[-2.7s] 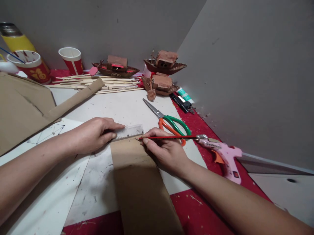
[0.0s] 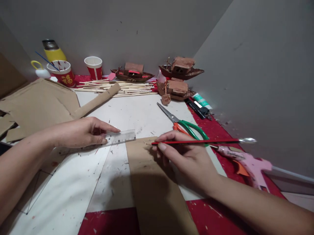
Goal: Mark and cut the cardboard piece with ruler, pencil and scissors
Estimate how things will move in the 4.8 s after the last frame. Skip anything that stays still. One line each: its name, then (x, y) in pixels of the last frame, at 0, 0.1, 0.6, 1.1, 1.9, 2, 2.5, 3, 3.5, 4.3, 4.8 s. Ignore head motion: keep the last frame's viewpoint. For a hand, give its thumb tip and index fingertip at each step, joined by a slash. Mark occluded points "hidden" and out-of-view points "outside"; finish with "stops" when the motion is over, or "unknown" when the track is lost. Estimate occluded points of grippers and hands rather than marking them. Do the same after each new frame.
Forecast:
clear plastic ruler: (109, 139) (110, 139) (110, 139) (110, 139) (110, 139) (110, 139) (106, 136) (134, 152) (146, 151) stops
red pencil: (201, 142) (182, 139) (171, 141) (171, 139) (171, 140) (171, 140) (213, 142) (269, 158) (297, 167) (251, 157) (246, 155)
left hand: (109, 142)/(120, 135) (109, 142)/(121, 135) (108, 142)/(121, 135) (108, 140)/(120, 134) (109, 141)/(121, 134) (109, 141)/(121, 134) (110, 135)/(119, 128) (134, 152)/(138, 143) (147, 153)/(151, 144) (140, 150)/(149, 145) (140, 150)/(149, 145)
right hand: (156, 143)/(156, 144) (148, 141)/(149, 143) (145, 141)/(141, 144) (145, 142)/(141, 145) (145, 141)/(140, 144) (145, 141)/(140, 143) (162, 138)/(162, 139) (204, 145)/(203, 148) (213, 147)/(208, 149) (189, 147)/(186, 146) (189, 147)/(185, 146)

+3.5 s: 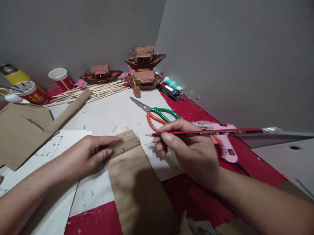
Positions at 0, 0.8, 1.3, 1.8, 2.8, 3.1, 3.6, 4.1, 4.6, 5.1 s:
clear plastic ruler: (117, 149) (116, 149) (117, 149) (116, 150) (117, 150) (117, 150) (117, 150) (117, 150) (117, 151) (108, 133)
red pencil: (211, 132) (189, 131) (187, 131) (172, 147) (187, 139) (193, 134) (187, 135) (173, 148) (159, 152) (157, 152)
left hand: (115, 151)/(123, 141) (111, 150)/(122, 142) (111, 149)/(122, 142) (111, 149)/(123, 142) (112, 149)/(124, 142) (112, 149)/(124, 141) (112, 150)/(123, 143) (112, 150)/(123, 143) (113, 150)/(123, 143) (106, 134)/(110, 125)
right hand: (157, 132)/(158, 134) (146, 136)/(145, 135) (147, 135)/(145, 135) (139, 152)/(135, 154) (145, 138)/(144, 138) (150, 135)/(148, 134) (148, 137)/(146, 136) (140, 151)/(134, 152) (133, 156)/(127, 155) (133, 155)/(127, 156)

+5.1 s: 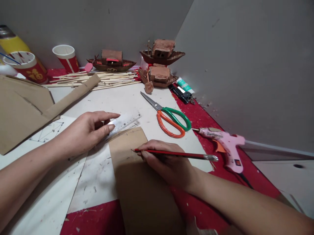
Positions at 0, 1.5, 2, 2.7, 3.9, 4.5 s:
clear plastic ruler: (117, 126) (131, 146) (127, 144) (127, 146) stops
red pencil: (174, 154) (267, 163) (272, 156) (246, 149) (214, 142) (189, 152)
left hand: (116, 126)/(120, 117) (127, 145)/(136, 137) (125, 145)/(135, 137) (124, 146)/(133, 139) stops
right hand: (144, 153)/(137, 154) (201, 146)/(198, 138) (201, 140)/(186, 139) (181, 138)/(167, 139) (164, 142)/(159, 144) (153, 152)/(147, 154)

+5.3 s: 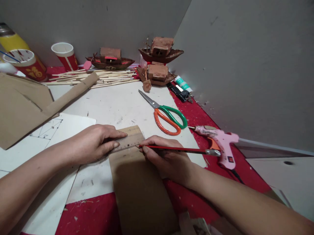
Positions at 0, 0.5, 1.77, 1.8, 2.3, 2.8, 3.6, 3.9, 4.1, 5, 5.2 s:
clear plastic ruler: (122, 144) (121, 143) (121, 143) (121, 143) (118, 141) (97, 154) (93, 153) (92, 154) stops
red pencil: (178, 149) (177, 148) (177, 148) (177, 148) (211, 152) (202, 153) (197, 155) (193, 160) (205, 177) (163, 161) (163, 162)
left hand: (119, 143)/(128, 137) (119, 142)/(128, 137) (119, 142)/(128, 137) (119, 143)/(128, 137) (118, 140)/(127, 133) (92, 151)/(103, 144) (91, 152)/(103, 146) (91, 153)/(103, 146) (89, 155)/(102, 145) stops
right hand: (146, 149)/(139, 149) (145, 149)/(140, 150) (146, 148)/(140, 148) (145, 149)/(140, 149) (157, 142)/(154, 141) (153, 146)/(148, 146) (149, 148)/(143, 148) (149, 150)/(143, 149) (147, 162)/(141, 162) (129, 156)/(126, 156) (128, 157)/(125, 158)

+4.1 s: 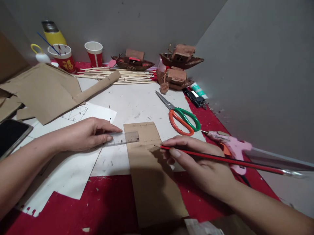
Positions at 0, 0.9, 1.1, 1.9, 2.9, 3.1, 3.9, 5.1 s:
clear plastic ruler: (113, 140) (112, 140) (112, 140) (112, 139) (112, 140) (112, 140) (161, 146) (166, 179)
red pencil: (226, 161) (183, 150) (182, 151) (176, 150) (175, 151) (173, 148) (208, 155) (224, 158)
white paper sheet with a sketch: (66, 159) (66, 159) (66, 159) (66, 159) (66, 159) (66, 159) (66, 159) (45, 144)
left hand: (113, 138)/(122, 133) (112, 138)/(122, 133) (112, 139)/(122, 133) (112, 139)/(121, 133) (112, 139)/(121, 134) (112, 139)/(121, 134) (152, 157)/(157, 130) (92, 135)/(89, 122)
right hand: (168, 149)/(162, 148) (149, 143)/(145, 144) (148, 145)/(143, 145) (146, 144)/(142, 146) (146, 143)/(140, 145) (146, 144)/(140, 146) (170, 135)/(159, 133) (190, 140)/(174, 138)

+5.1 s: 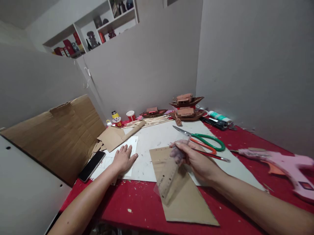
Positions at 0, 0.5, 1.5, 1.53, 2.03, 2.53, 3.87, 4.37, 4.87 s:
clear plastic ruler: (172, 170) (182, 157) (164, 152) (163, 153) (222, 193) (228, 207) (204, 149) (212, 139) (160, 162)
red pencil: (204, 153) (222, 144) (213, 142) (213, 142) (272, 172) (279, 208) (234, 141) (244, 142) (179, 173)
rectangular cardboard piece: (177, 181) (177, 181) (177, 181) (177, 181) (177, 185) (174, 181) (177, 168) (178, 169) (176, 164)
left hand: (134, 157)/(133, 150) (136, 152)/(134, 144) (158, 158)/(155, 158) (158, 158)/(155, 159) (158, 146)/(157, 145) (155, 150)/(154, 149) (145, 180)/(150, 171) (149, 178)/(154, 171) (152, 179)/(159, 165)
right hand: (173, 143)/(172, 146) (187, 129)/(185, 133) (183, 131)/(184, 134) (182, 132)/(183, 135) (212, 160)/(216, 162) (219, 183)/(222, 183) (199, 133)/(206, 138) (207, 129)/(206, 130) (168, 167)/(158, 158)

